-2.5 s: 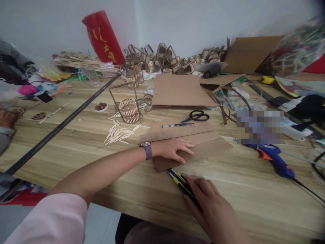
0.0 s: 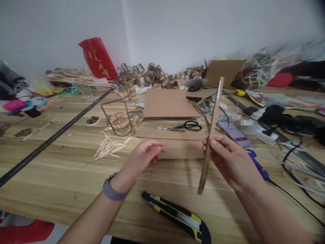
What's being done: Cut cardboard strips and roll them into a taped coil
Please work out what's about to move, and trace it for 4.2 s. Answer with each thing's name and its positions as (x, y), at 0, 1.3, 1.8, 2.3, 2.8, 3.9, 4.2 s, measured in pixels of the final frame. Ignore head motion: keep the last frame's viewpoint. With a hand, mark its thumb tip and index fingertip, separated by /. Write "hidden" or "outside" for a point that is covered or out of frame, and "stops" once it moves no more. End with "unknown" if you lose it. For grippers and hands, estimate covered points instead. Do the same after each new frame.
black and yellow utility knife: (178, 216) hidden (183, 168) (186, 168) (189, 165) (192, 164) (194, 163)
narrow cardboard strip: (211, 136) (156, 128) (163, 129) (167, 131) (169, 134) (173, 138) (173, 138)
left hand: (161, 147)/(164, 145) (166, 149)/(166, 149) (172, 155)/(172, 147) (174, 157)/(175, 150) (173, 157)/(174, 149) (175, 160)/(177, 152) (176, 160)/(179, 153)

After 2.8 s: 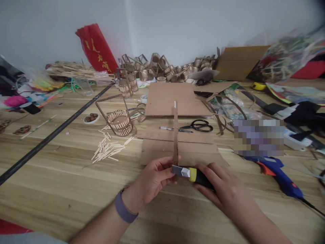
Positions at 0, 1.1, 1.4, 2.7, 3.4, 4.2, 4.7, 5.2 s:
black and yellow utility knife: (199, 177) (203, 174) (204, 173) (200, 178) (199, 177) (199, 179) (210, 167) (223, 157)
narrow cardboard strip: (176, 139) (180, 144) (181, 145) (179, 149) (174, 148) (177, 150) (178, 151) (178, 154)
left hand: (181, 171)/(182, 158) (183, 175)/(185, 162) (184, 176)/(188, 164) (182, 170)/(176, 174) (180, 166)/(176, 170) (184, 171)/(177, 173) (181, 170)/(177, 176) (183, 171)/(178, 177)
right hand: (196, 182)/(195, 169) (198, 179)/(196, 166) (199, 178)/(198, 166) (197, 181)/(195, 168) (194, 181)/(193, 168) (194, 182)/(192, 169) (204, 169)/(204, 160) (217, 157)/(222, 152)

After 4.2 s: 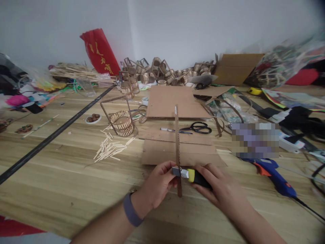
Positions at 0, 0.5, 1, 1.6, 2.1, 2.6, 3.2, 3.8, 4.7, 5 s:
black and yellow utility knife: (198, 178) (209, 166) (221, 158) (220, 159) (232, 167) stops
narrow cardboard strip: (178, 150) (179, 151) (179, 153) (189, 161) (192, 165) (189, 160) (177, 148) (182, 147) (178, 148) (179, 148)
left hand: (185, 169)/(178, 172) (182, 167)/(178, 174) (184, 169)/(179, 175) (191, 180)/(183, 185) (195, 185)/(185, 189) (190, 177)/(182, 182) (182, 166)/(177, 163) (186, 173)/(181, 165) (188, 177)/(182, 168) (183, 180)/(185, 184)
right hand: (194, 180)/(192, 169) (203, 169)/(203, 160) (215, 158)/(220, 153) (216, 163)/(216, 170) (197, 180)/(191, 181) (321, 188)/(307, 184) (178, 181)/(184, 190) (180, 179)/(188, 188) (190, 177)/(186, 181) (193, 178)/(189, 181)

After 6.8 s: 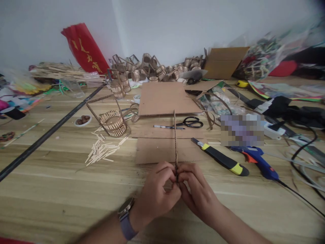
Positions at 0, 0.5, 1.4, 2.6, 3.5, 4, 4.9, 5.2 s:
narrow cardboard strip: (176, 150) (177, 152) (176, 154) (178, 161) (177, 164) (179, 165) (179, 167) (182, 171)
left hand: (173, 184)/(175, 187) (172, 185)/(174, 187) (181, 183)/(179, 185) (179, 177)/(178, 186) (181, 177)/(176, 184) (178, 179)/(177, 189) (177, 177)/(177, 186) (180, 180)/(176, 191)
right hand: (183, 180)/(178, 185) (184, 180)/(182, 186) (188, 183)/(186, 188) (184, 183)/(183, 180) (191, 179)/(188, 182) (189, 174)/(186, 177) (187, 175)/(184, 177) (193, 169)/(188, 173)

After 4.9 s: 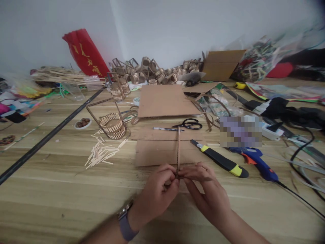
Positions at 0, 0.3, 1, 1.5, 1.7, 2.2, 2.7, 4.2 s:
narrow cardboard strip: (178, 169) (181, 173) (179, 174) (179, 176) (177, 175) (180, 175) (178, 176) (177, 177)
right hand: (186, 177)/(182, 179) (191, 171)/(187, 175) (187, 176)/(183, 180) (188, 178)/(184, 181) (182, 180)/(181, 181) (188, 174)/(185, 178) (186, 176)/(182, 178) (184, 179)/(181, 179)

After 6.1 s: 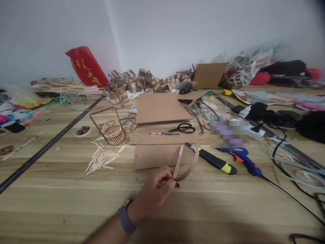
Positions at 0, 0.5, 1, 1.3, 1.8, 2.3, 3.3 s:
narrow cardboard strip: (177, 179) (174, 175) (167, 165) (168, 167) (172, 172) (177, 171) (179, 171)
left hand: (173, 181)/(170, 187) (171, 176)/(169, 184) (165, 166)/(163, 175) (166, 170)/(166, 177) (168, 175)/(168, 183) (172, 175)/(169, 182) (174, 175)/(169, 180)

